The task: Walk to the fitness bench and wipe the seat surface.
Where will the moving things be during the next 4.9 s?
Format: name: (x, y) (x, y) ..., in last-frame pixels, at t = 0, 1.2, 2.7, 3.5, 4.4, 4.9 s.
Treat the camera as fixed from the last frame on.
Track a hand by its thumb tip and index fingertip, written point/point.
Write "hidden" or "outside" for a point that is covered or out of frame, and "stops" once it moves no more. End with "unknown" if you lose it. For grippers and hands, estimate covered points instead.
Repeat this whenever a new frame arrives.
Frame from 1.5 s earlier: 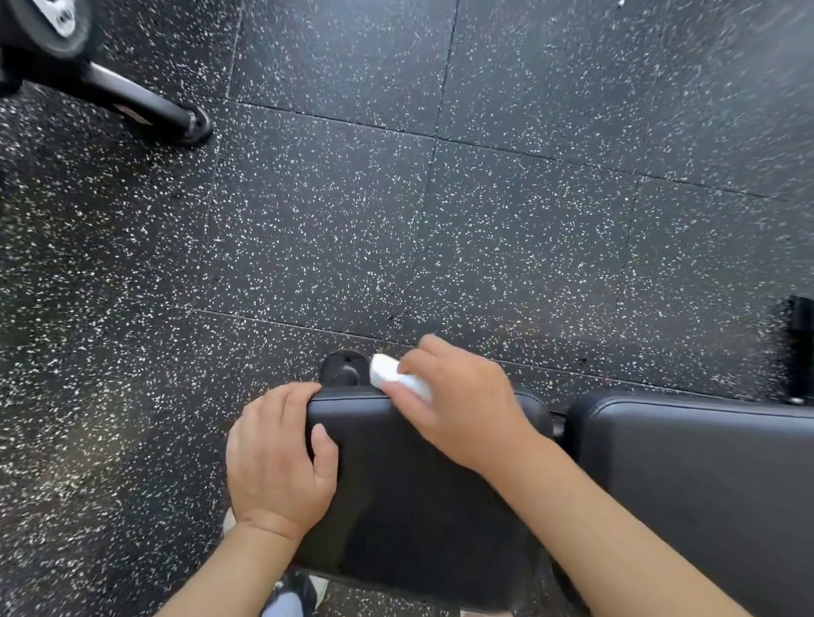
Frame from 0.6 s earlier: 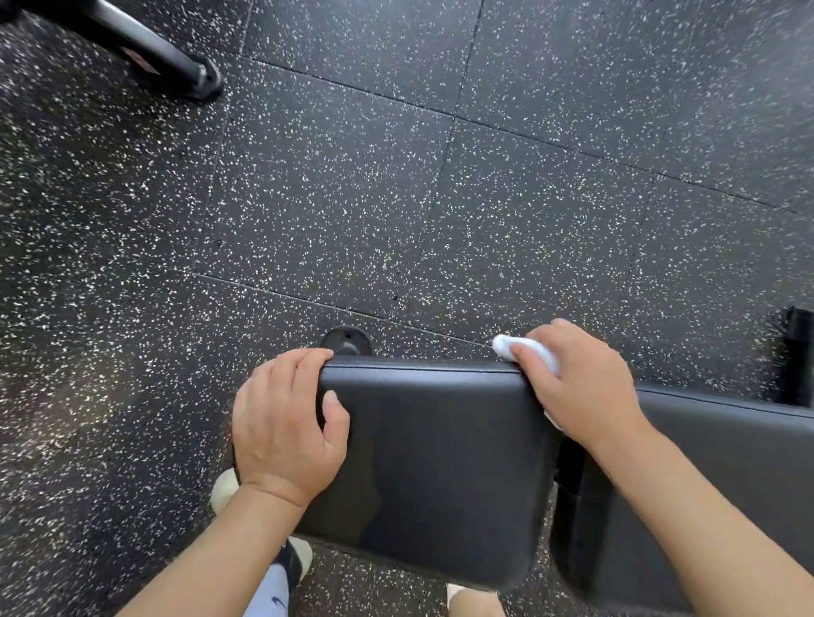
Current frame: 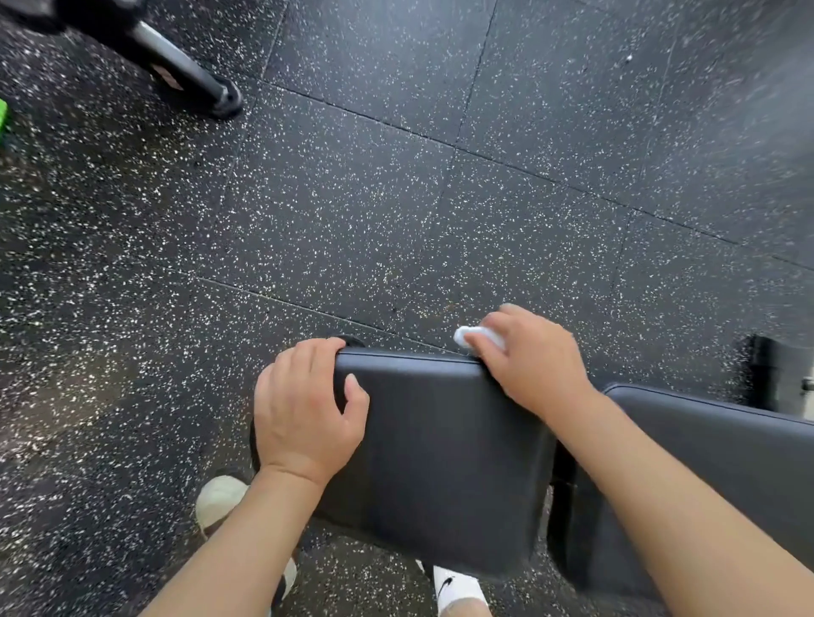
white cleaning cloth: (478, 337) (212, 440) (553, 331) (577, 441) (529, 578) (463, 566)
left hand: (347, 379)/(337, 346) (285, 479)/(282, 486) (494, 401)/(485, 353) (464, 460)/(520, 428) (463, 455)/(523, 433) (465, 450)/(523, 430)
right hand: (467, 331)/(487, 351) (227, 452)/(244, 447) (559, 329)/(554, 343) (585, 447)/(585, 427) (533, 581)/(546, 574) (460, 569)/(461, 563)

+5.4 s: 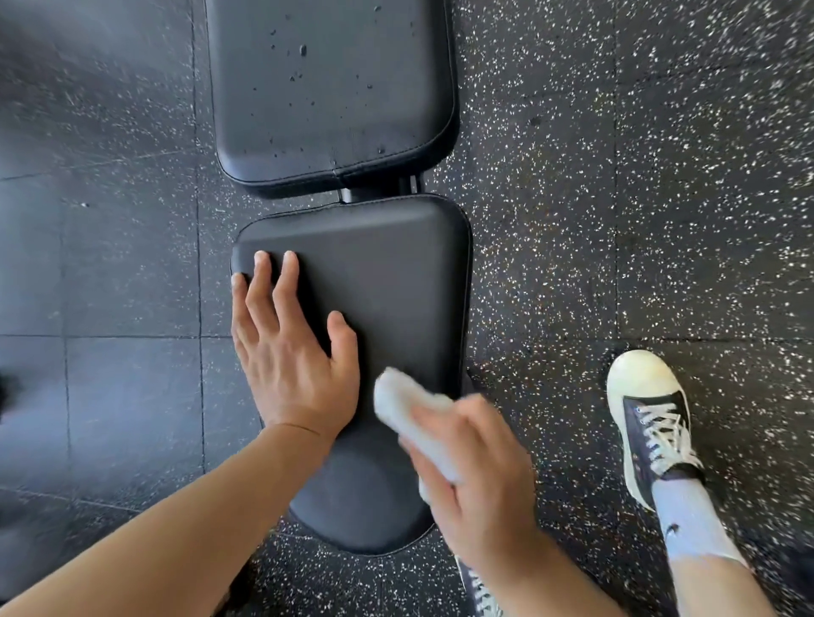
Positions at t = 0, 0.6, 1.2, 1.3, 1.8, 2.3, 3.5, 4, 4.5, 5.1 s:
white cleaning cloth: (413, 420) (464, 247) (455, 170) (441, 188) (393, 245) (338, 239) (188, 149) (309, 16) (272, 161) (231, 131)
left hand: (327, 317)/(283, 259) (329, 316)/(283, 258) (331, 318)/(283, 261) (332, 320)/(284, 261) (333, 316)/(281, 264) (339, 315)/(286, 260) (278, 212)/(275, 219) (280, 217)/(277, 222) (279, 217)/(283, 225) (279, 215)/(286, 223)
right hand: (415, 429)/(405, 394) (459, 250)/(473, 254) (450, 175)/(467, 178) (443, 200)/(459, 198) (392, 263)/(397, 238) (342, 255)/(331, 233) (200, 149)/(192, 133) (307, 6)/(315, 7) (278, 148)/(298, 144) (243, 127)/(244, 119)

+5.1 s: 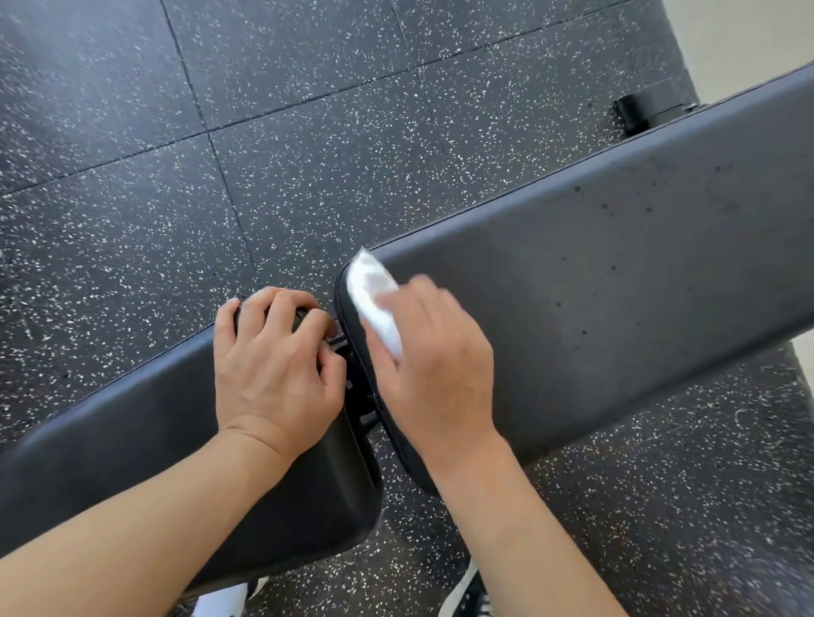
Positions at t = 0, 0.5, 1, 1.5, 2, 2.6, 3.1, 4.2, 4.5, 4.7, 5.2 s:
white cleaning cloth: (374, 298) (386, 356) (404, 434) (333, 289) (453, 466) (473, 412) (593, 350) (464, 166) (546, 293) (575, 332) (513, 187)
left hand: (318, 340)/(317, 336) (316, 340)/(317, 337) (315, 343)/(316, 337) (311, 330)/(311, 298) (338, 361)/(350, 294) (414, 343)/(412, 276) stops
right hand: (380, 313)/(391, 306) (398, 359)/(400, 368) (424, 437)/(421, 441) (341, 306)/(345, 293) (466, 469)/(458, 459) (485, 425)/(481, 419) (596, 358)/(600, 353) (466, 176)/(479, 177) (564, 298)/(555, 295) (593, 332)/(580, 332) (516, 194)/(520, 192)

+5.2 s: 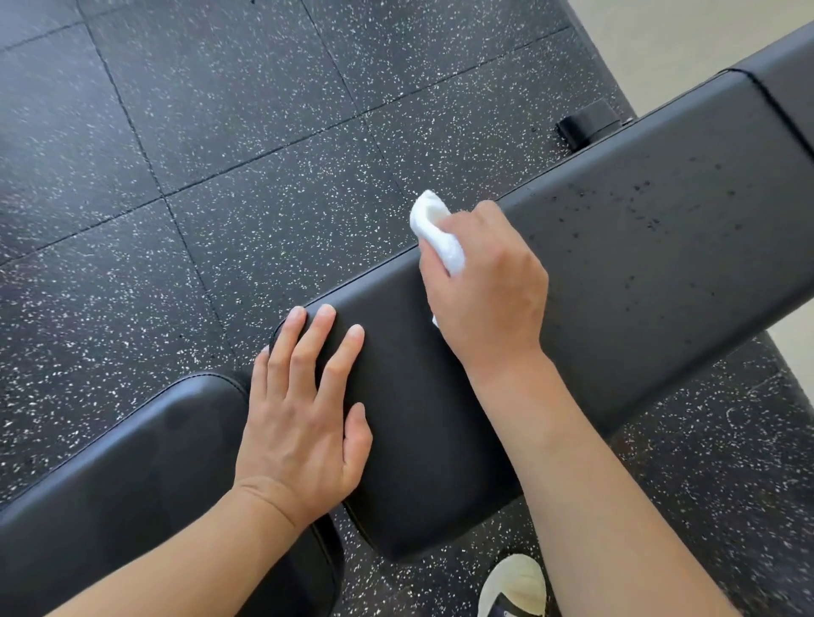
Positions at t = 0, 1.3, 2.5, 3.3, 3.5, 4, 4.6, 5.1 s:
white cleaning cloth: (435, 230) (511, 349) (374, 253) (370, 258) (433, 365) (665, 384) (511, 334) (484, 220)
left hand: (355, 404)/(349, 331) (354, 404)/(349, 331) (357, 405)/(349, 332) (358, 404)/(350, 337) (365, 365)/(358, 316) (419, 343)/(377, 300) stops
right hand: (438, 237)/(443, 234) (522, 350)/(517, 364) (369, 248)/(402, 263) (373, 270)/(385, 262) (449, 382)/(430, 338) (653, 390)/(650, 375) (545, 336)/(536, 343) (503, 229)/(502, 229)

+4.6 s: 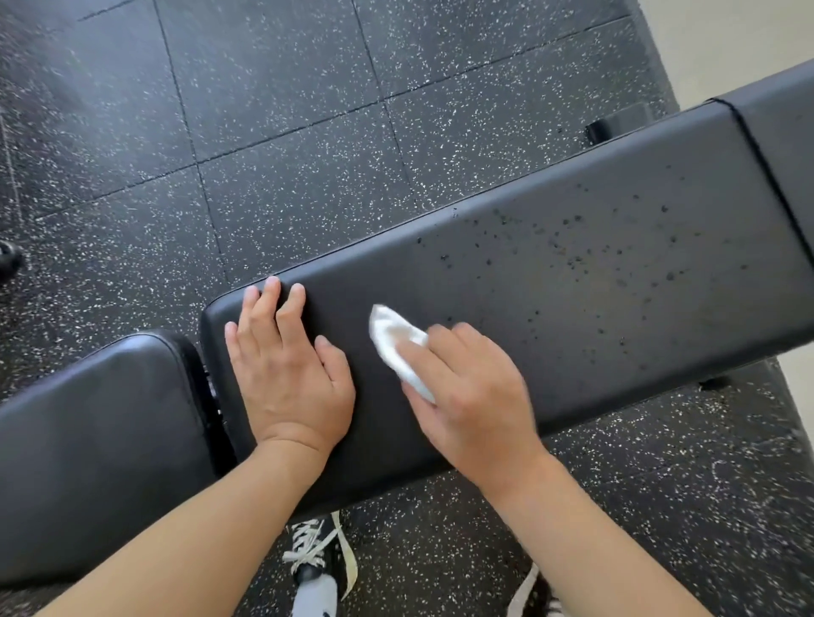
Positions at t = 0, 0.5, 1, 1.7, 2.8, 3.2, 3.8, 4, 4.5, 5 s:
white cleaning cloth: (399, 347) (395, 237) (429, 385) (345, 266) (506, 214) (323, 235) (304, 241) (406, 305) (397, 298) (545, 344)
right hand: (430, 355)/(422, 360) (412, 248)/(413, 247) (446, 387)/(430, 371) (355, 281)/(353, 269) (511, 214)/(491, 191) (329, 239)/(328, 241) (313, 254)/(320, 251) (423, 313)/(414, 295) (406, 311)/(402, 277) (552, 356)/(540, 313)

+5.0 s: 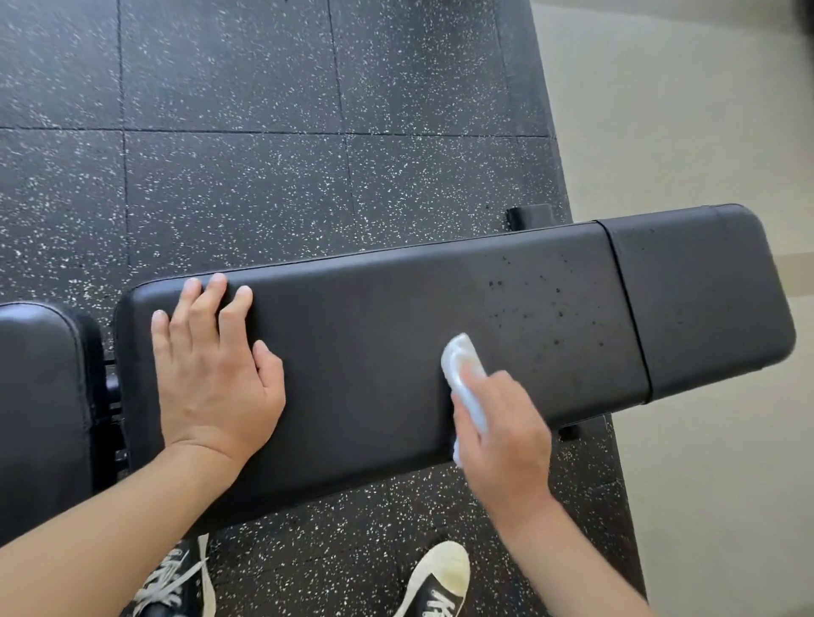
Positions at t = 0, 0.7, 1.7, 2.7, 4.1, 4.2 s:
white cleaning cloth: (463, 379) (417, 233) (464, 254) (291, 425) (452, 386) (540, 365)
left hand: (255, 347)/(231, 295) (254, 346)/(232, 293) (257, 346)/(231, 295) (252, 356)/(238, 294) (374, 358)/(398, 327) (419, 343)/(436, 306)
right hand: (466, 391)/(463, 353) (422, 245)/(419, 229) (467, 272)/(465, 243) (305, 452)/(295, 416) (467, 407)/(462, 393) (547, 379)/(537, 375)

